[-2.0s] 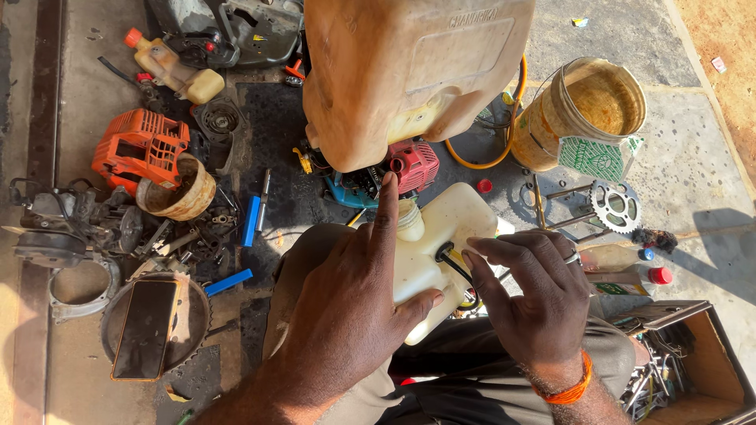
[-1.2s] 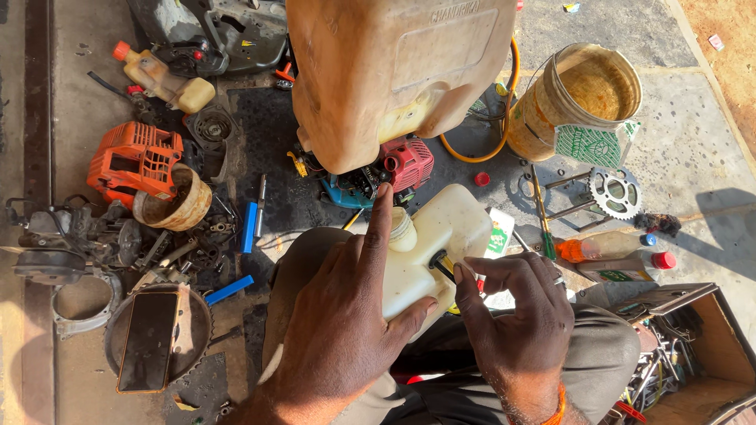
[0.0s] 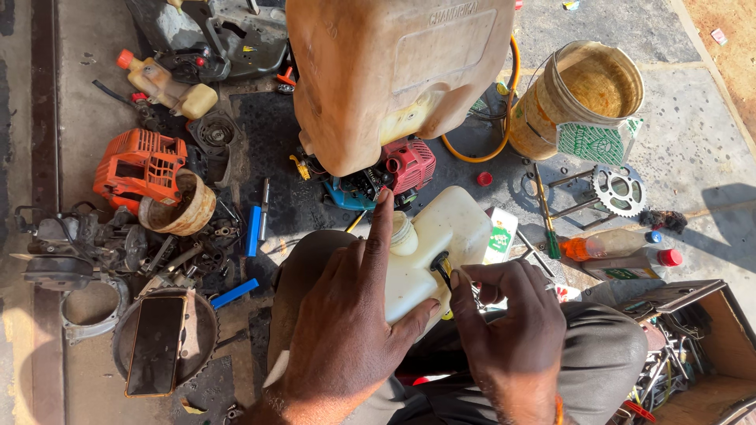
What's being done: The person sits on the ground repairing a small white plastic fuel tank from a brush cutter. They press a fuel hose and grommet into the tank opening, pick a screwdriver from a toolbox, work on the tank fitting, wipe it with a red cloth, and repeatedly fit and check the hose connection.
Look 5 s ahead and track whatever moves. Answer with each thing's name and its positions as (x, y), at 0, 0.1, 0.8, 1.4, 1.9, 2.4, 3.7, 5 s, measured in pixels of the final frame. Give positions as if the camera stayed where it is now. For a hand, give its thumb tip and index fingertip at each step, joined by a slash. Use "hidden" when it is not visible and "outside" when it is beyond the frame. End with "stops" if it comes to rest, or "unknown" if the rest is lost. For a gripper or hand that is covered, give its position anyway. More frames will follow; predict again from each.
white plastic fuel tank with hoses: (430, 257) (430, 257) (433, 250) (430, 248) (431, 248) (432, 249) (428, 247) (383, 228)
left hand: (438, 308)/(374, 189) (439, 307)/(373, 188) (447, 297)/(378, 179) (446, 294)/(374, 177) (445, 297)/(373, 181) (448, 296)/(375, 180) (442, 294)/(370, 178) (391, 255)/(331, 152)
right hand: (456, 284)/(472, 273) (465, 278)/(477, 271) (473, 251)/(479, 233) (472, 249)/(476, 233) (479, 249)/(489, 232) (479, 257)/(484, 241) (475, 257)/(482, 238) (578, 140)/(569, 141)

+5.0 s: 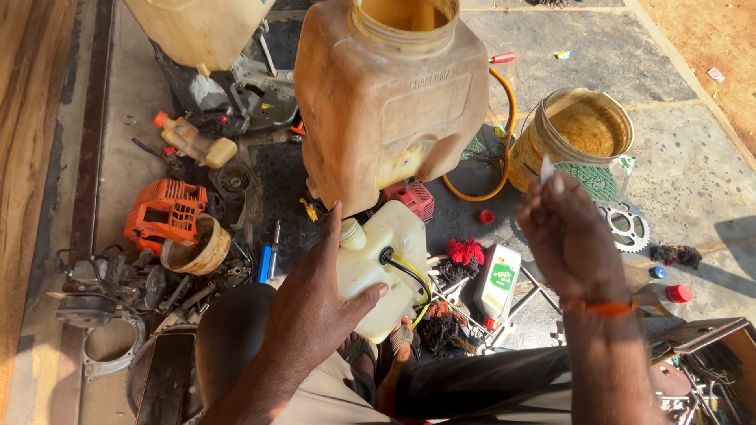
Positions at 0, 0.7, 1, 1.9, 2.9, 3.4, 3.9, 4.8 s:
white plastic fuel tank with hoses: (378, 267) (343, 257) (340, 257) (344, 270) (334, 255) (312, 243) (302, 249) (315, 252)
small white glue tube: (547, 172) (565, 17) outside outside hidden hidden hidden hidden
left hand: (385, 291)/(330, 198) (350, 278)/(294, 211) (347, 278)/(294, 213) (345, 292)/(300, 230) (346, 278)/(295, 222) (326, 264)/(266, 209) (315, 264)/(250, 216) (327, 265)/(265, 210)
right hand: (557, 182)/(549, 184) outside outside outside unknown

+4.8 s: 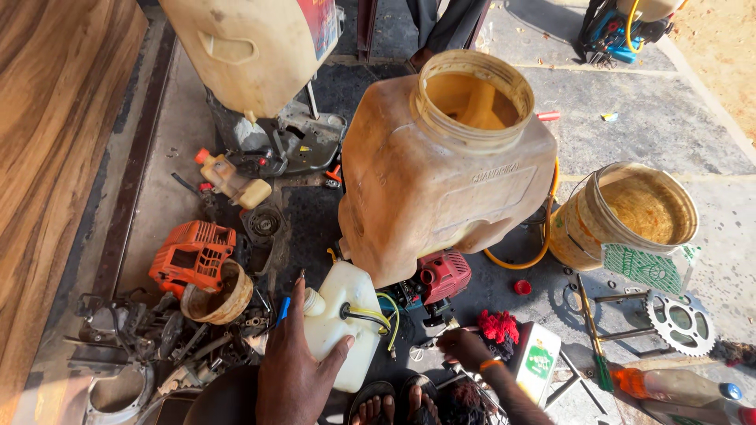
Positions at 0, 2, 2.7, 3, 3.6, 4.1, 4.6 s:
white plastic fuel tank with hoses: (341, 323) (348, 311) (375, 334) (384, 334) (393, 340) (396, 339) (408, 337)
left hand: (353, 340)/(295, 273) (360, 334)/(305, 274) (386, 365)/(339, 288) (396, 369)/(352, 289) (403, 378)/(359, 290) (407, 382)/(367, 294) (407, 385)/(376, 301)
right hand: (434, 343)/(427, 340) (576, 101)/(574, 77) (404, 339)/(403, 338) (412, 338)/(410, 340) (428, 346)/(425, 350) (432, 354)/(433, 358) (442, 351)/(459, 330)

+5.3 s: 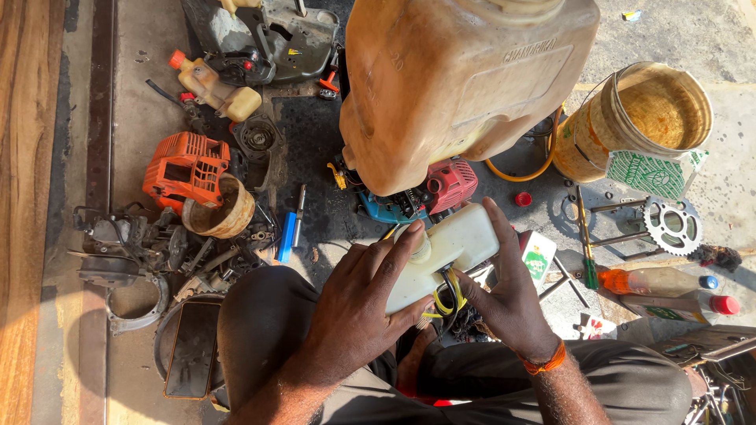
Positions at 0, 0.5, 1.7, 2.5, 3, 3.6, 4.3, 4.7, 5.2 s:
white plastic fuel tank with hoses: (435, 257) (435, 260) (431, 260) (427, 257) (426, 257) (413, 255) (405, 272) (418, 288) (436, 288)
left hand: (431, 304)/(415, 220) (430, 307)/(419, 222) (432, 305)/(424, 225) (433, 300)/(413, 214) (430, 296)/(415, 216) (417, 288)/(381, 203) (406, 282)/(367, 187) (419, 302)/(389, 175) (433, 312)/(404, 178)
right hand: (450, 278)/(488, 203) (452, 280)/(485, 210) (446, 273)/(473, 212) (436, 274)/(469, 216) (437, 270)/(465, 220) (491, 268)/(480, 264) (462, 284)/(449, 280) (518, 301)/(506, 290) (502, 322)/(491, 304)

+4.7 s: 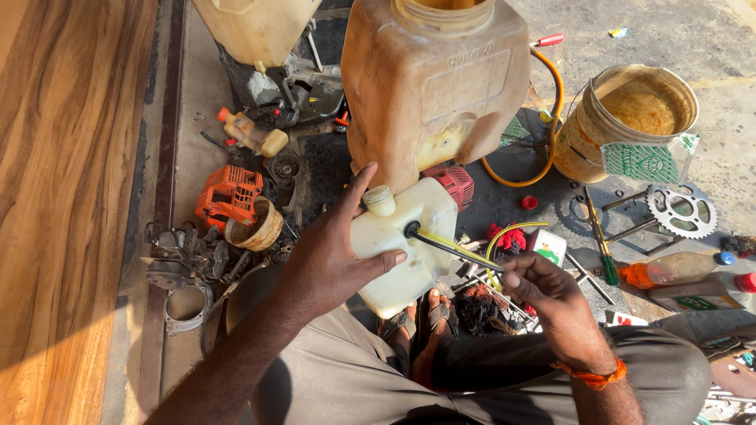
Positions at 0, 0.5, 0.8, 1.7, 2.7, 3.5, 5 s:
white plastic fuel tank with hoses: (402, 247) (409, 236) (397, 237) (398, 235) (401, 240) (430, 283) (452, 296)
left hand: (404, 259)/(370, 159) (411, 260)/(373, 151) (401, 257)/(370, 178) (400, 253)/(359, 187) (405, 265)/(368, 191) (428, 294)/(386, 191) (450, 349)/(426, 230)
right hand: (513, 278)/(503, 271) (499, 297)/(490, 285) (507, 284)/(509, 278) (474, 318)/(480, 311) (483, 288)/(486, 294) (481, 313)/(508, 265) (547, 321)/(544, 325)

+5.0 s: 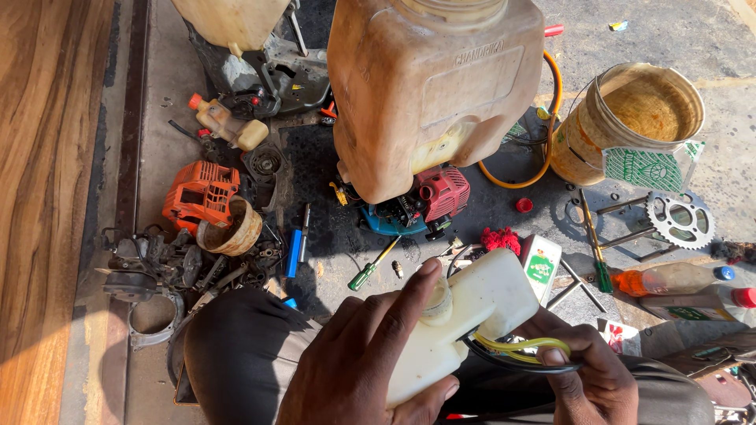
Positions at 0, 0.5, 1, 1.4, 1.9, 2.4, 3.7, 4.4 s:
white plastic fuel tank with hoses: (449, 325) (462, 333) (448, 321) (439, 312) (440, 312) (444, 318) (432, 290) (415, 286)
left hand: (448, 396)/(424, 261) (449, 400)/(455, 302) (447, 381)/(423, 261) (440, 365)/(402, 240) (438, 363)/(394, 235) (442, 370)/(399, 235) (419, 277)/(416, 274) (406, 270)/(405, 270)
right hand: (550, 349)/(545, 352) (559, 352)/(553, 356) (541, 350)/(534, 351) (537, 337)/(530, 337) (544, 325)/(540, 319) (550, 333)/(545, 325) (482, 303)/(479, 275) (481, 310)/(481, 270)

